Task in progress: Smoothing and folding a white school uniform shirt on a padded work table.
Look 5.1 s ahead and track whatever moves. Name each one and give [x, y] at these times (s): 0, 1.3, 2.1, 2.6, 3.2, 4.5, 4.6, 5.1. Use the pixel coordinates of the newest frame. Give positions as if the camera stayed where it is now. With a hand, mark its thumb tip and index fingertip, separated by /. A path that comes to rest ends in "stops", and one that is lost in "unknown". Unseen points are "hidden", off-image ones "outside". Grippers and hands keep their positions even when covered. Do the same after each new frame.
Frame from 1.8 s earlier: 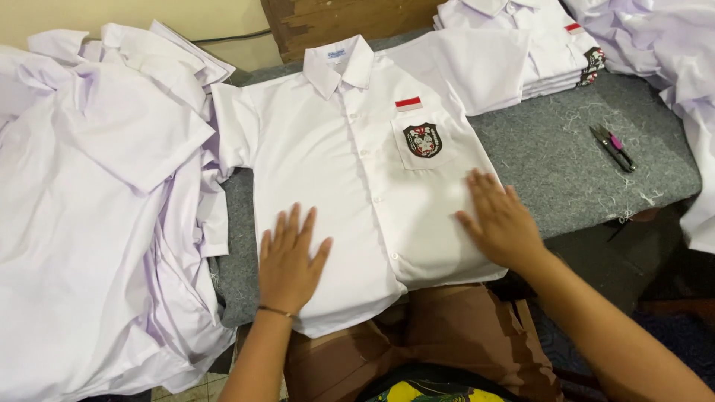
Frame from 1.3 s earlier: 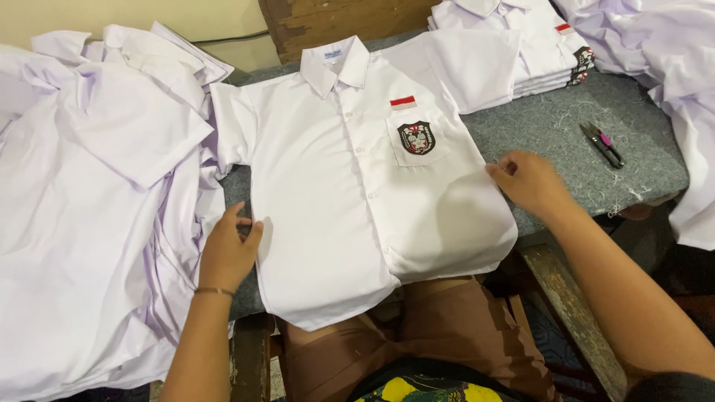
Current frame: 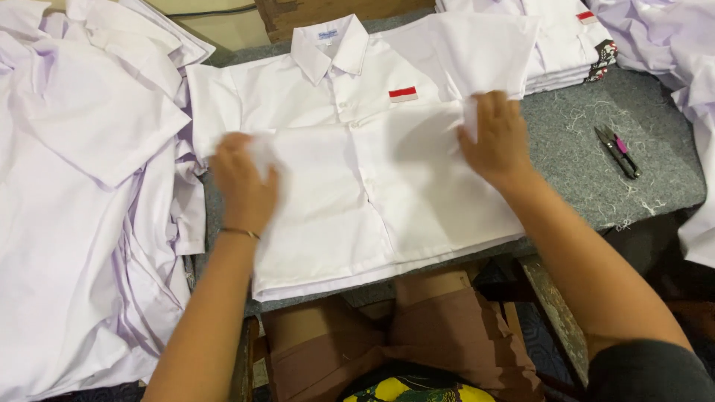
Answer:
left hand: [272, 161]/[246, 139] [382, 266]/[386, 259] [389, 288]/[379, 248] [384, 280]/[383, 258] [374, 279]/[376, 279] [390, 254]/[394, 221] stops
right hand: [465, 127]/[476, 102] [434, 224]/[428, 231] [407, 262]/[410, 260] [402, 276]/[406, 264] [404, 271]/[406, 262] [442, 234]/[431, 241] [421, 227]/[401, 209] [444, 339]/[430, 338]

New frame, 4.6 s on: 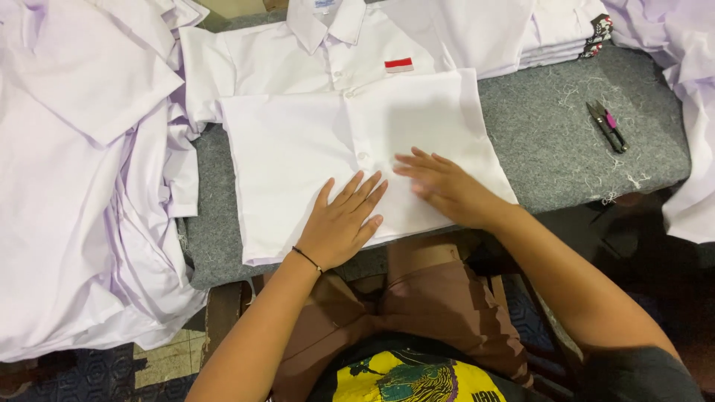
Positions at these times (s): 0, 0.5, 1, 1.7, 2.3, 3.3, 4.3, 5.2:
left hand: [381, 218]/[386, 186] [378, 216]/[385, 185] [379, 217]/[386, 185] [427, 195]/[405, 158] [466, 229]/[463, 194] [417, 189]/[408, 156] [411, 186]/[400, 155] [410, 185]/[400, 155]
right hand: [412, 190]/[393, 174] [430, 295]/[417, 295] [413, 265]/[396, 222] [423, 158]/[407, 137] [425, 157]/[409, 138] [421, 148]/[409, 135] [449, 157]/[438, 131] [426, 181]/[428, 144]

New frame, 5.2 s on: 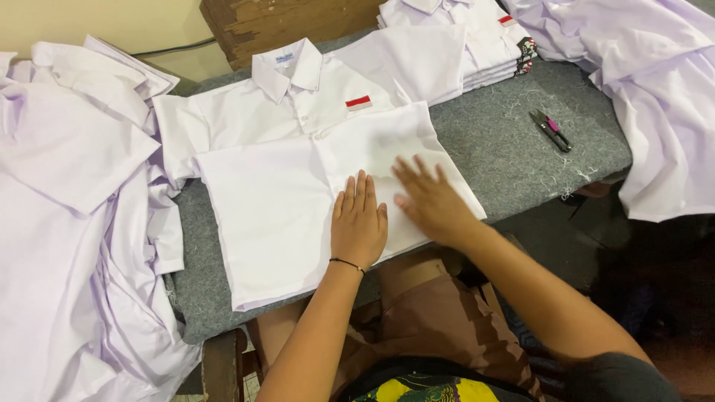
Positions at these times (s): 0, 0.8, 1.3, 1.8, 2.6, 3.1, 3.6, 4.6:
left hand: [382, 206]/[369, 180] [381, 210]/[370, 180] [317, 256]/[293, 223] [242, 272]/[207, 248] [223, 253]/[192, 238] [288, 234]/[260, 208] [272, 232]/[247, 207] [244, 270]/[232, 241]
right hand: [396, 201]/[392, 167] [381, 212]/[373, 179] [376, 217]/[372, 187] [377, 216]/[374, 187] [376, 220]/[369, 185] [373, 216]/[372, 187] [338, 225]/[327, 195] [289, 235]/[286, 201]

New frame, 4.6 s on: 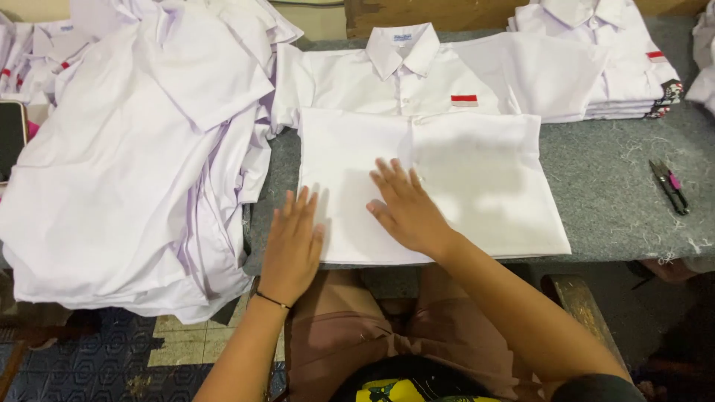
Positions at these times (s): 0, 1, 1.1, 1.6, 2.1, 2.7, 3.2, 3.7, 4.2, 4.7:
white short-sleeved uniform shirt with flag patch and crest: [417, 143] [421, 146] [420, 145] [421, 172] [418, 189] [419, 189] [416, 192] [421, 201] stops
left hand: [320, 224]/[316, 194] [315, 231]/[301, 200] [315, 235]/[297, 202] [310, 287]/[308, 227] [311, 331]/[317, 324] [317, 252]/[308, 244] [303, 213]/[294, 216] [331, 241]/[318, 241] [388, 140]/[366, 120] [329, 126]/[313, 109]
right hand: [368, 205]/[373, 173] [547, 206]/[565, 212] [545, 209]/[567, 216] [565, 250]/[600, 262] [559, 311]/[583, 316] [575, 239]/[566, 247] [553, 201]/[555, 208] [568, 214]/[575, 221] [444, 140]/[455, 113] [471, 113]/[483, 94]

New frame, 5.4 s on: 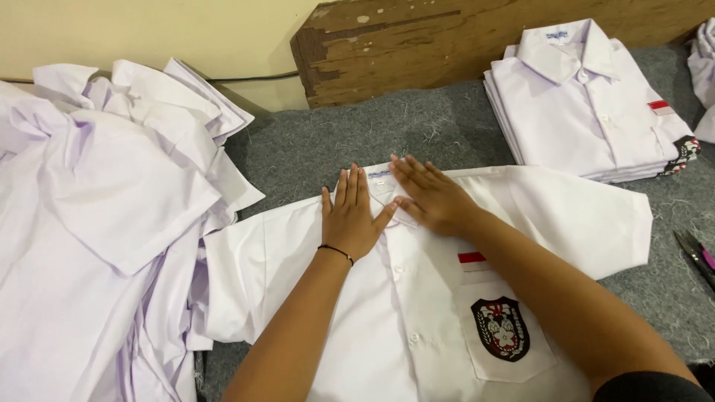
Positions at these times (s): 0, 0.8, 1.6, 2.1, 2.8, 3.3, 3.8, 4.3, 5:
white short-sleeved uniform shirt with flag patch and crest: [408, 279] [408, 279] [408, 279] [408, 279] [408, 279] [408, 279] [408, 279] [409, 283] [398, 314]
left hand: [396, 205]/[363, 173] [390, 205]/[371, 171] [381, 198]/[369, 161] [378, 191]/[352, 166] [377, 198]/[347, 172] [344, 184]/[316, 164] [359, 192]/[330, 168] [375, 219]/[376, 215] [373, 353]/[389, 382]
right hand: [394, 203]/[389, 169] [393, 201]/[382, 179] [381, 200]/[373, 169] [386, 193]/[388, 159] [385, 213]/[390, 167] [413, 175]/[434, 138] [410, 181]/[425, 149] [424, 193]/[433, 176] outside

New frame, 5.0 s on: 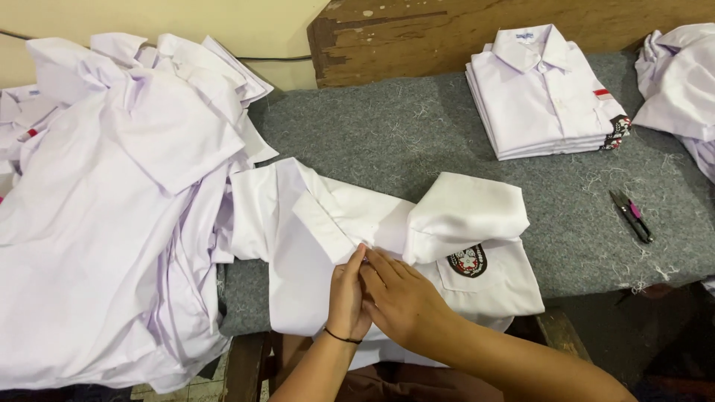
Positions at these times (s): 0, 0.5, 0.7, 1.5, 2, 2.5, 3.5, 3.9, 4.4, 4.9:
white short-sleeved uniform shirt with flag patch and crest: [385, 251] [386, 270] [378, 270] [339, 277] [320, 264] [383, 237] [393, 235] [386, 226] stops
left hand: [365, 244]/[375, 263] [338, 247]/[344, 251] [327, 241]/[335, 244] [275, 266]/[276, 248] [248, 227]/[255, 211] [212, 154]/[240, 131] [174, 212]/[180, 212] [265, 158]/[264, 151] [268, 159]/[265, 153] [300, 247]/[288, 259]
right hand: [367, 298]/[361, 269] [397, 270]/[387, 245] [388, 290]/[386, 274] [380, 253]/[370, 238] [397, 197]/[381, 186] [540, 204]/[561, 219] [714, 145]/[706, 104] [515, 103]/[510, 93] [483, 121]/[483, 115] [503, 201]/[508, 210]

